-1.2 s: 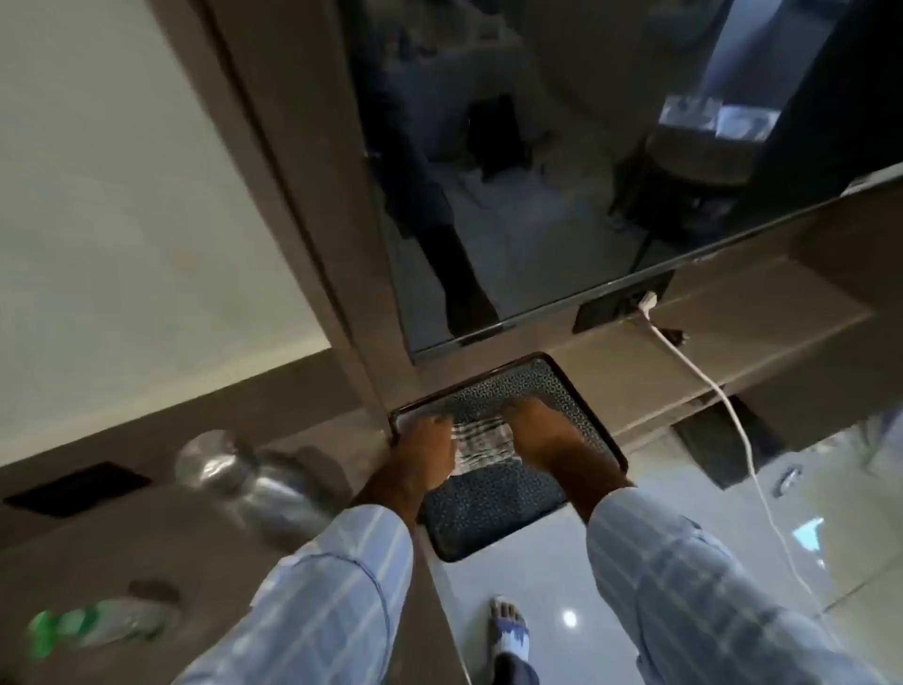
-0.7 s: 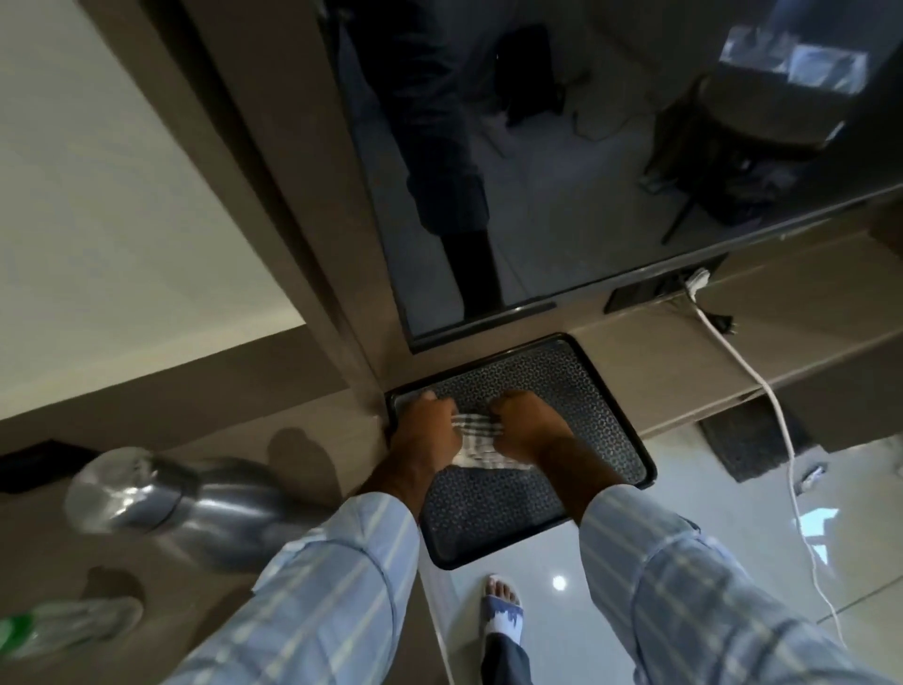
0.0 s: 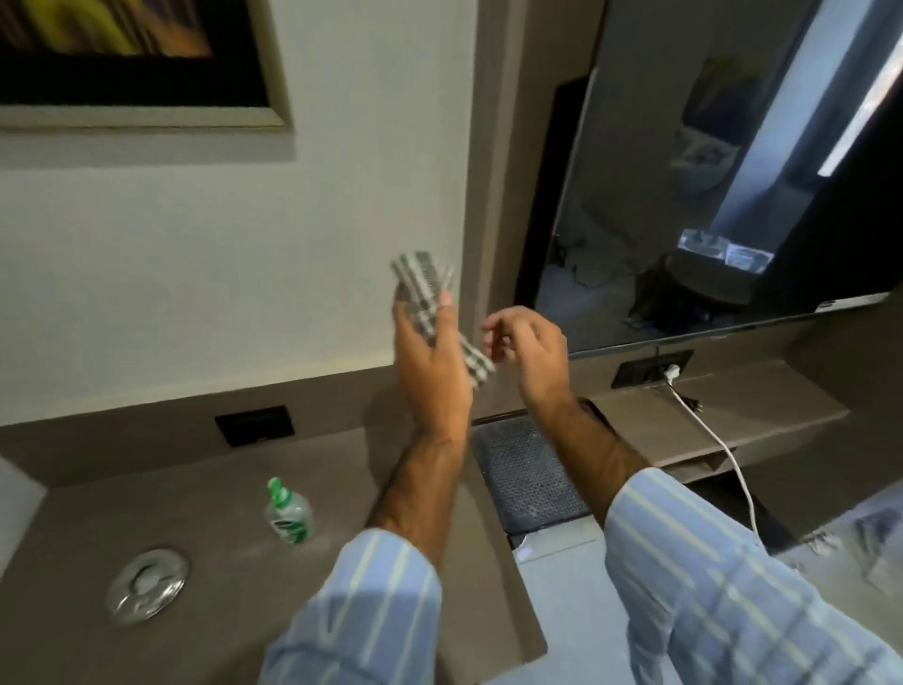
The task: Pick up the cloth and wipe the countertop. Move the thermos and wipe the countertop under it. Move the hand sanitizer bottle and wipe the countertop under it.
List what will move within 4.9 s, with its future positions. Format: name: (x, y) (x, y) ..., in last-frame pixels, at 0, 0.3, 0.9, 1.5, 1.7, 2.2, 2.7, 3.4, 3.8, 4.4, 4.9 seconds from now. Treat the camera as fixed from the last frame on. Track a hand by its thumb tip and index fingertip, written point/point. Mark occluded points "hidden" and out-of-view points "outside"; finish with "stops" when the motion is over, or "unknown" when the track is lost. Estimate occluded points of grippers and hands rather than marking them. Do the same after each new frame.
checkered cloth: (435, 311) (372, 421) (398, 455) (394, 427) (364, 417) (288, 467) (245, 425) (234, 492) (261, 481) (368, 556) (240, 609)
steel thermos bottle: (430, 442) (432, 446) (441, 438) (446, 442) (440, 450) (457, 435) stops
sanitizer bottle with green pump: (289, 516) (289, 516) (289, 516) (289, 516) (289, 516) (291, 503) (292, 490) (317, 439) (351, 406) (336, 452) (298, 517)
left hand: (442, 294)/(425, 280) (377, 401)/(377, 402) (396, 435)/(412, 434) (387, 422)/(396, 425) (354, 414)/(362, 418) (293, 493)/(278, 468) (237, 420)/(231, 423) (255, 474)/(244, 487) (281, 507)/(257, 488) (351, 596)/(359, 557) (217, 665)/(221, 627)
right hand: (501, 320)/(481, 331) (408, 363)/(419, 383) (419, 361)/(405, 365) (414, 363)/(407, 372) (395, 359)/(408, 367) (331, 396)/(334, 383) (264, 499)/(270, 468) (293, 440)/(303, 425) (331, 420)/(346, 388) (317, 465)/(330, 434) (288, 539)/(287, 507)

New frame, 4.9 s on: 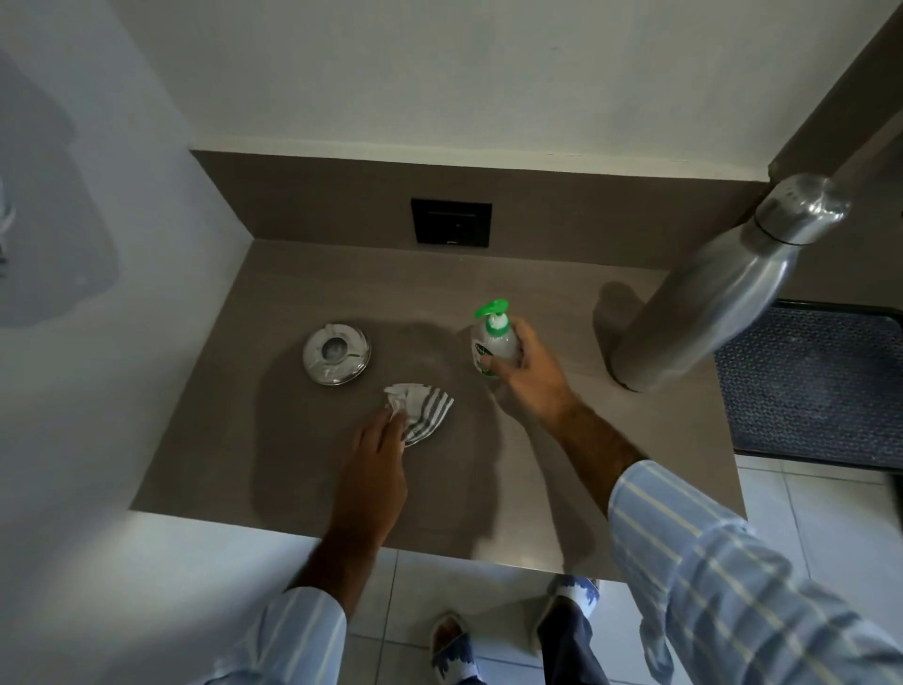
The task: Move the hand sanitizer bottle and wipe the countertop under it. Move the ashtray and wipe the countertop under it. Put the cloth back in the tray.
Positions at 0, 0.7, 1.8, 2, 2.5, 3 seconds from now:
checkered cloth: (416, 411) (303, 318) (328, 327) (369, 329) (277, 390) (284, 250)
round metal ashtray: (336, 353) (336, 353) (346, 357) (340, 337) (340, 346) (295, 360)
left hand: (392, 452)/(398, 420) (300, 342)/(299, 337) (318, 357)/(323, 347) (328, 361)/(337, 348) (271, 380)/(287, 379) (269, 248)/(281, 230)
right hand: (479, 363)/(486, 328) (367, 334)/(374, 341) (358, 322)/(319, 324) (368, 327)/(342, 332) (334, 319)/(362, 341) (302, 185)/(308, 200)

